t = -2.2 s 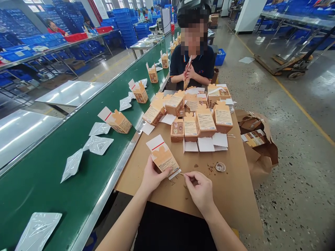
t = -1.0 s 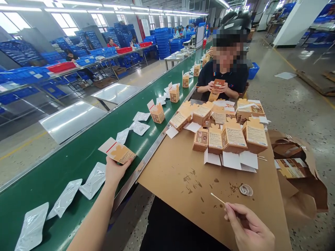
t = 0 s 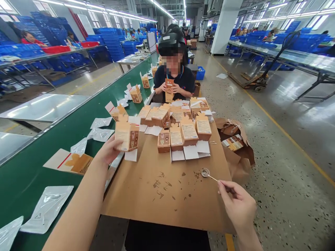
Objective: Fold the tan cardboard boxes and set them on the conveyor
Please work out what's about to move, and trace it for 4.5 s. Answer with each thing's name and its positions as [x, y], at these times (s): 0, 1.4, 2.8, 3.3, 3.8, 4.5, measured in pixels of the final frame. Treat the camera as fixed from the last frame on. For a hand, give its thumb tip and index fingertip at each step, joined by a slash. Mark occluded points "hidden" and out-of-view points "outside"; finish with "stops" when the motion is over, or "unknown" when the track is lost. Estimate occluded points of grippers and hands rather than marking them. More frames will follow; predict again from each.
cotton swab: [212, 178] [182, 188] hidden [220, 181] [211, 175] [169, 189]
tan cardboard box: [127, 137] [154, 174] [72, 174] stops
tan cardboard box: [146, 114] [146, 114] [146, 114] [139, 126] [143, 168] [145, 171]
left hand: [129, 141]/[129, 132] [160, 187]/[149, 173] [112, 146]/[101, 139] [142, 130]/[134, 121] [148, 176]/[142, 168] [154, 181]/[145, 169]
right hand: [219, 182]/[218, 186] [185, 187]/[184, 194] unknown

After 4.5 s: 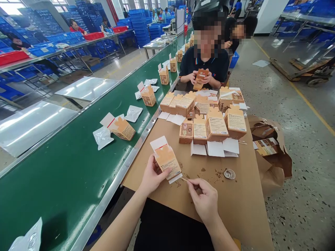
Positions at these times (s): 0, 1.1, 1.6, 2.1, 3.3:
cotton swab: [186, 181] [204, 184] hidden hidden [191, 181]
tan cardboard box: [167, 160] [85, 163] [93, 145] stops
tan cardboard box: [168, 102] [168, 102] [168, 102] [164, 109] [171, 161]
left hand: [172, 169]/[163, 156] [104, 163]/[89, 161] [134, 130]/[126, 122] [161, 119]/[157, 110] [179, 174]/[169, 160]
right hand: [189, 180]/[186, 187] [209, 188]/[210, 189] unknown

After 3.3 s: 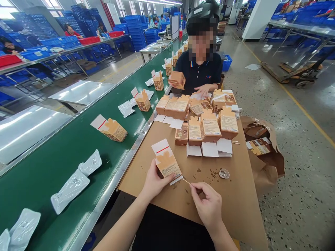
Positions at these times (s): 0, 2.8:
tan cardboard box: [167, 162] [109, 143]
tan cardboard box: [163, 105] [149, 112]
left hand: [176, 175]/[165, 162] [152, 116]/[149, 114]

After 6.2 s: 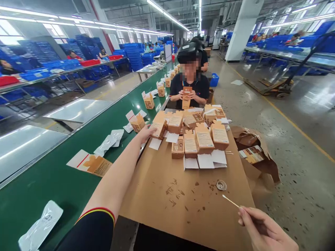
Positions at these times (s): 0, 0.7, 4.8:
cotton swab: [232, 202] [208, 198] [228, 190]
tan cardboard box: [159, 125] [162, 176] [141, 116]
left hand: [159, 128]/[154, 124] [167, 181]/[161, 173] [137, 184]/[129, 170]
right hand: [241, 207]/[240, 211] [213, 200]/[212, 204] [233, 192]/[232, 196]

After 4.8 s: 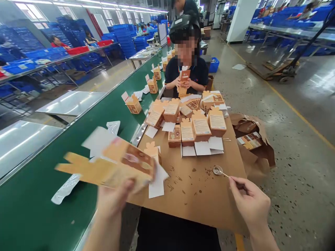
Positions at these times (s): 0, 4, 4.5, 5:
cotton swab: [225, 174] hidden hidden [230, 178]
tan cardboard box with loose seam: [119, 165] [109, 153] [111, 141] [81, 178]
left hand: [133, 173]/[125, 160] [124, 156]/[105, 156] [128, 149]/[105, 143] [117, 199]/[115, 171]

